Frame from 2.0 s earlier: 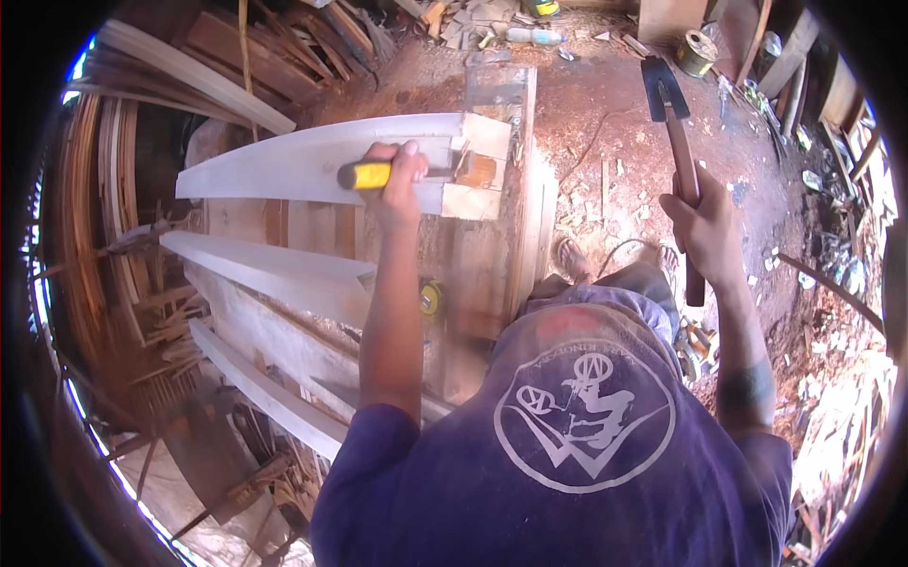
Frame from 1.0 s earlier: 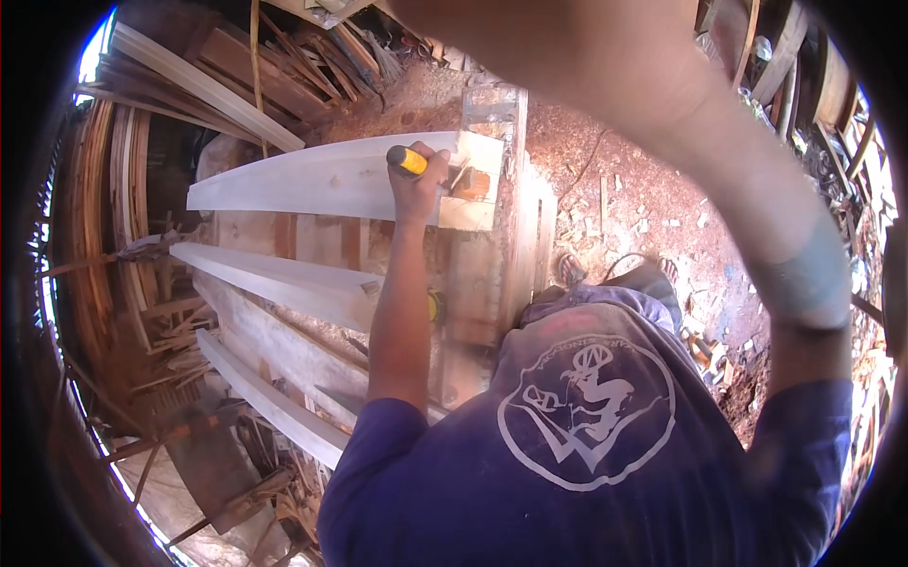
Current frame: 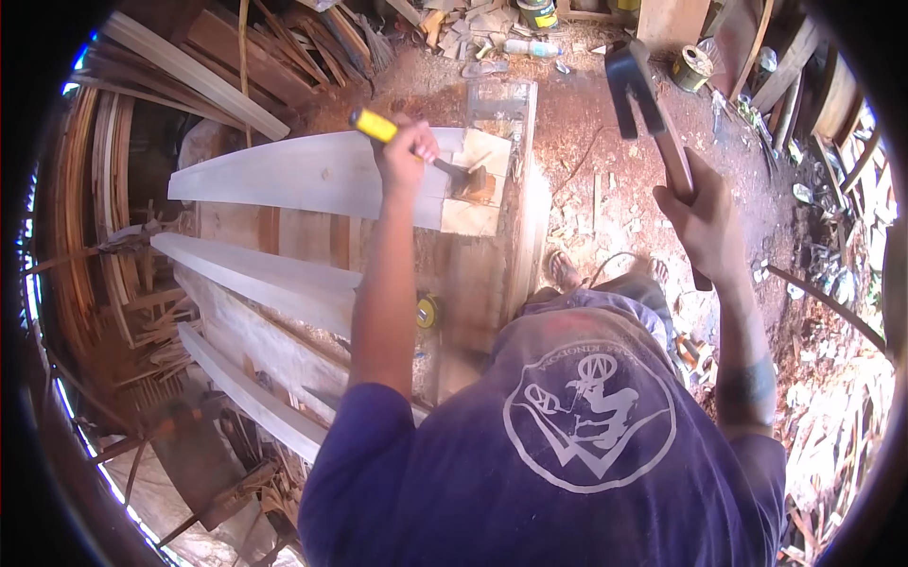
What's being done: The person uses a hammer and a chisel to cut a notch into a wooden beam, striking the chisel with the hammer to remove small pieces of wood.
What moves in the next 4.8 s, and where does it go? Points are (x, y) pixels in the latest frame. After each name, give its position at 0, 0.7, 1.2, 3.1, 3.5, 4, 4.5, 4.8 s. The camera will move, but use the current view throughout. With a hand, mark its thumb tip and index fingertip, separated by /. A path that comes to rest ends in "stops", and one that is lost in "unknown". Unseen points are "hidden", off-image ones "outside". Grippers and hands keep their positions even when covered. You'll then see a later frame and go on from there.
chisel with yellow and black handle: (409, 146) (434, 169) (431, 164) (438, 164) (438, 168) (444, 154) (445, 158) (427, 170)
claw hammer with wooden handle: (671, 153) (481, 131) (505, 157) (507, 137) (511, 141) (630, 132) (715, 197) (685, 183)
left hand: (428, 124)/(415, 139) (442, 151)/(437, 159) (442, 141)/(438, 139) (454, 142)/(447, 157) (455, 147)/(451, 155) (469, 133)/(462, 148) (467, 142)/(458, 156) (449, 149)/(440, 168)
right hand: (668, 190)/(676, 184) (549, 154)/(536, 120) (554, 172)/(537, 155) (545, 138)/(542, 112) (568, 154)/(558, 139) (618, 163)/(626, 162) (693, 218)/(700, 227) (677, 208)/(684, 211)

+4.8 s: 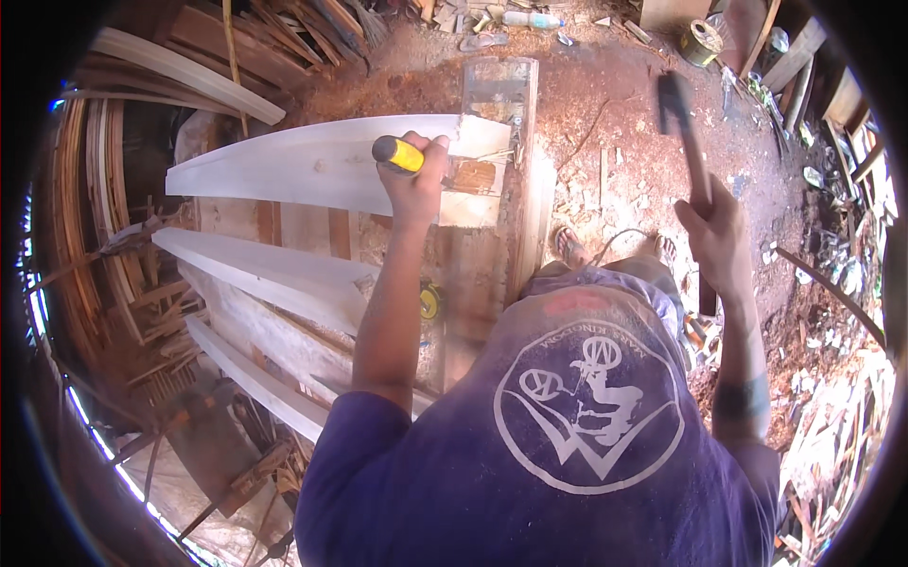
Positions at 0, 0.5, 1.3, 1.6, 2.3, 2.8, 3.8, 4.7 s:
chisel with yellow and black handle: (418, 164) (421, 167) (425, 170) (430, 164) (392, 211) (522, 160) (546, 201) (530, 187)
claw hammer with wooden handle: (698, 177) (484, 159) (508, 161) (665, 170) (726, 248) (721, 258) (724, 271) (615, 244)
left hand: (442, 141)/(433, 161) (442, 144)/(435, 164) (435, 142)/(432, 154) (451, 142)/(442, 159) (409, 176)/(410, 190) (564, 167)/(549, 171) (577, 199)/(569, 198) (553, 182)/(542, 183)
right hand: (688, 204)/(696, 207) (538, 172)/(536, 131) (561, 195)/(552, 165) (664, 208)/(662, 194) (703, 255)/(709, 264) (699, 267)/(704, 273) (704, 274)/(709, 282) (617, 268)/(615, 255)

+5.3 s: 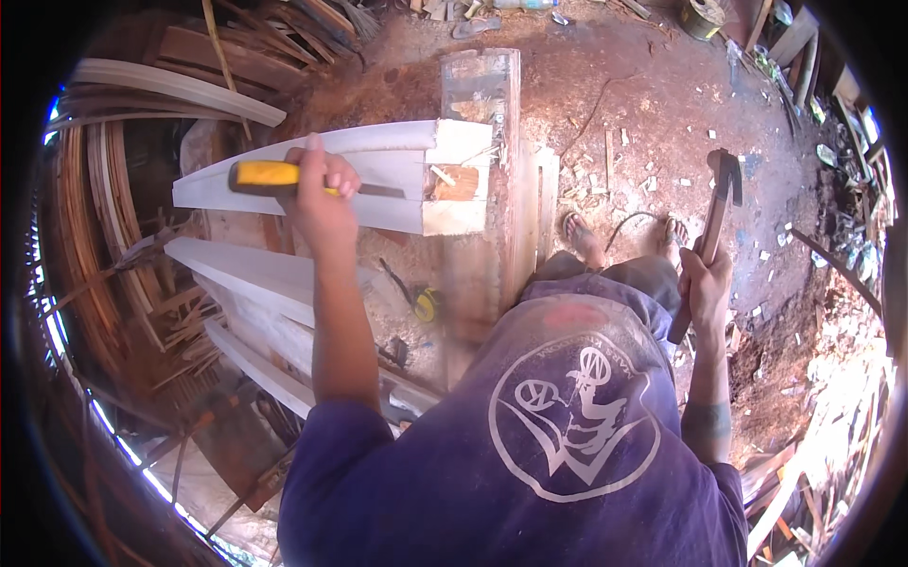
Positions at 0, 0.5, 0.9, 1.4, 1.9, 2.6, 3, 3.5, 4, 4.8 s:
chisel with yellow and black handle: (319, 183) (402, 128) (384, 193) (375, 195) (378, 205) (408, 304) (376, 197) (373, 194) (378, 189) (415, 266)
claw hammer with wooden handle: (708, 238) (711, 232) (724, 154) (315, 7) (242, 110) outside (453, 53) (295, 104) (290, 102) (549, 28)
left hand: (314, 139)/(313, 170) (419, 82)/(408, 113) (381, 154)/(385, 181) (367, 163)/(373, 185) (372, 176)/(378, 193) (367, 316)/(397, 313) (370, 164)/(385, 183) (363, 159)/(379, 178) (369, 159)/(385, 174) (385, 257)/(409, 264)
right hand: (687, 248)/(694, 252) (685, 243)/(693, 250) (705, 169)/(712, 177) outside (284, 96)/(257, 89) (571, 33)/(581, 24) (489, 57)/(484, 39) (343, 85)/(326, 79) (345, 73)/(313, 68) (576, 53)/(577, 42)

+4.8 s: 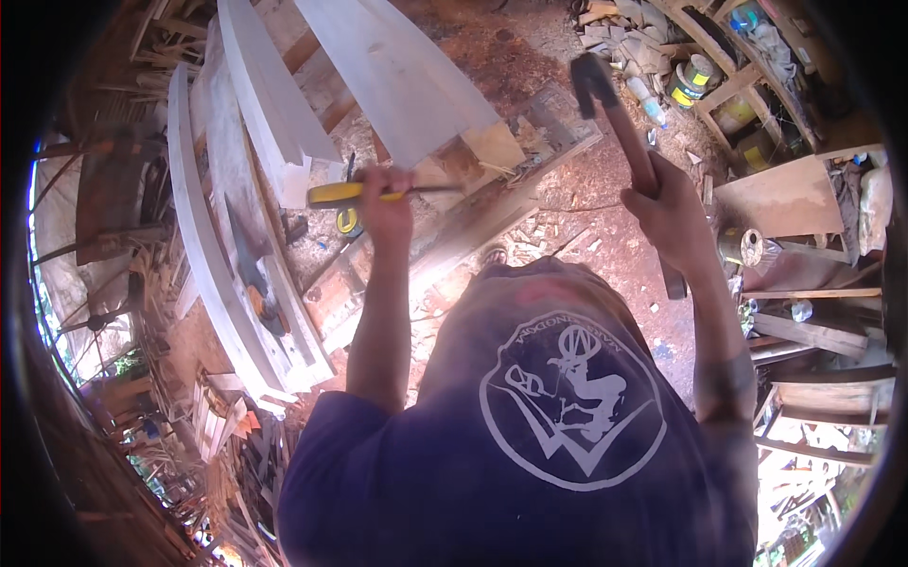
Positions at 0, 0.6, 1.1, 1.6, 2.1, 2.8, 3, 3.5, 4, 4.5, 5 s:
chisel with yellow and black handle: (380, 191) (400, 129) (410, 128) (413, 126) (396, 211) (402, 137) (409, 132) (407, 130) (427, 94) (416, 138) (416, 130)
claw hammer with wooden handle: (638, 163) (594, 140) (468, 33) (473, 86) (653, 179) (584, 20) (465, 105) (489, 124) (682, 231) (657, 223) (592, 36)
left hand: (368, 165)/(377, 186) (416, 96)/(409, 121) (428, 98)/(424, 120) (427, 99)/(426, 120) (415, 177)/(414, 190) (415, 105)/(410, 130) (425, 104)/(418, 123) (426, 110)/(422, 123) (456, 73)/(444, 93) (456, 144)/(441, 153) (450, 118)/(435, 139)
right hand: (632, 193)/(641, 188) (598, 180)/(609, 169) (501, 60)/(499, 30) (521, 106)/(518, 81) (645, 206)/(655, 203) (588, 42)/(588, 22) (510, 123)/(511, 102) (529, 147)/(519, 124) (660, 245)/(669, 252) (640, 245)/(652, 250) (611, 69)/(622, 31)

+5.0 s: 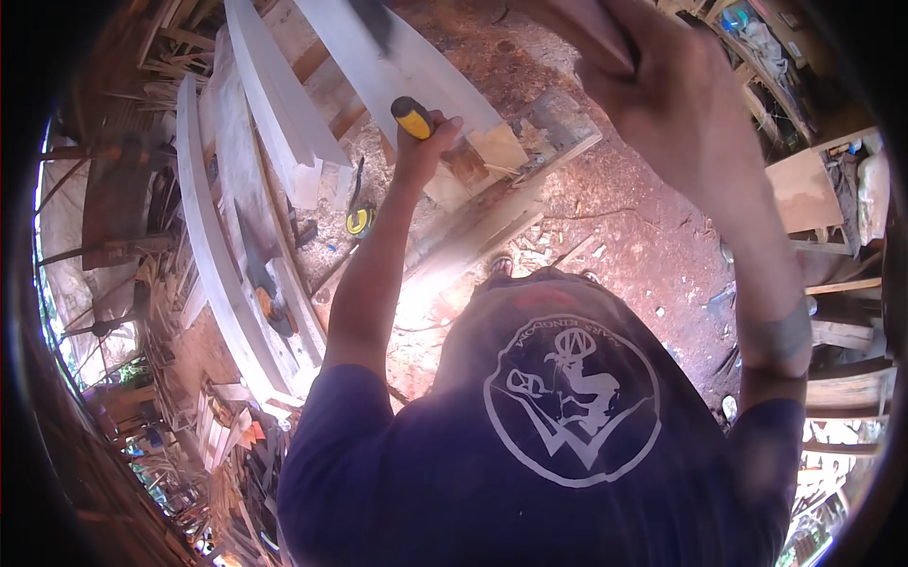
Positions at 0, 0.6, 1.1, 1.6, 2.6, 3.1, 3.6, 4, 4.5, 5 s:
chisel with yellow and black handle: (424, 132) (413, 139) (421, 161) (384, 173) (415, 158) (416, 165) (426, 135) (418, 150) stops
claw hammer with wooden handle: (582, 31) (603, 93) (611, 127) (642, 154) (485, 132) (519, 138) (618, 147) (571, 140) (490, 135) (509, 141)
left hand: (457, 120)/(443, 140) (439, 132)/(432, 140) (448, 135)/(441, 152) (412, 149)/(409, 156) (435, 139)/(422, 127) (447, 146)/(442, 152) (458, 111)/(445, 134) (440, 125)/(434, 141) (443, 129)/(436, 123) (443, 143)/(432, 132)
right hand: (600, 59)/(607, 25) (425, 50)/(416, 9) (616, 165)/(619, 147) (631, 179)/(645, 175) (519, 149)/(511, 118) (555, 169)/(546, 149) (622, 174)/(631, 166) (585, 165)/(587, 151) (522, 147)/(517, 124) (550, 165)/(542, 143)

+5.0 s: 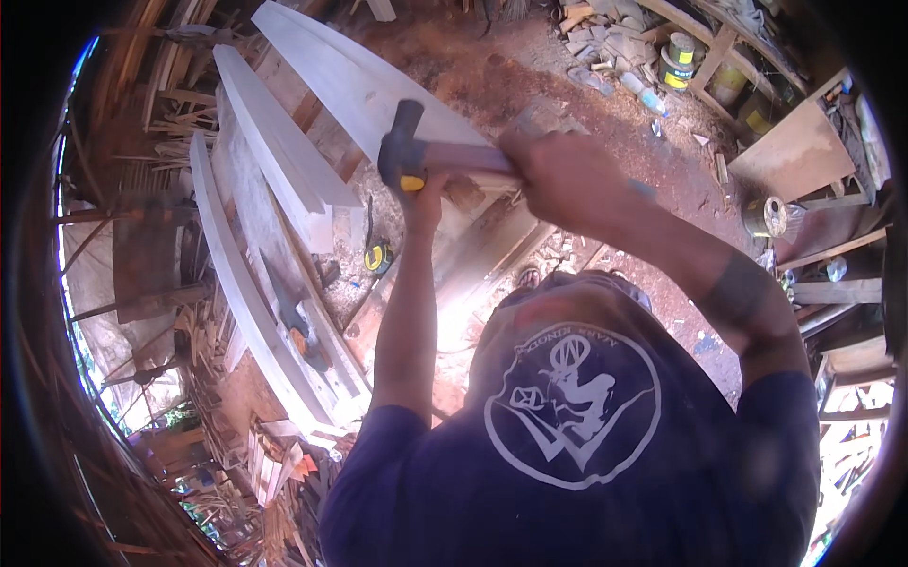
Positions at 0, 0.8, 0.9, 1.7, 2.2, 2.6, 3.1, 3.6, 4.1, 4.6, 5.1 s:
chisel with yellow and black handle: (418, 184) (393, 198) (410, 176) (423, 170) (416, 205) (426, 214) (527, 249) (528, 256) (528, 254) (518, 244) (519, 244)
claw hammer with wooden handle: (490, 160) (652, 184) (620, 172) (444, 118) (620, 177) (672, 247) (628, 339) (621, 371) (616, 390) (613, 416) (601, 431)
left hand: (440, 167)/(428, 159) (414, 167)/(412, 186) (431, 154)/(427, 171) (441, 160)/(434, 158) (439, 184)/(439, 192) (448, 195)/(448, 201) (538, 269)/(544, 249) (532, 266)/(545, 254) (533, 269)/(545, 254) (530, 261)/(537, 247) (530, 255)/(533, 247)
right hand: (534, 176)/(522, 156) (639, 211)/(658, 211) (615, 200)/(633, 196) (493, 137)/(488, 114) (621, 199)/(627, 191) (655, 260)/(666, 262) (609, 336)/(613, 345) (601, 366)/(604, 375) (605, 381)/(606, 388) (595, 388)/(593, 393) (587, 383)/(582, 390)

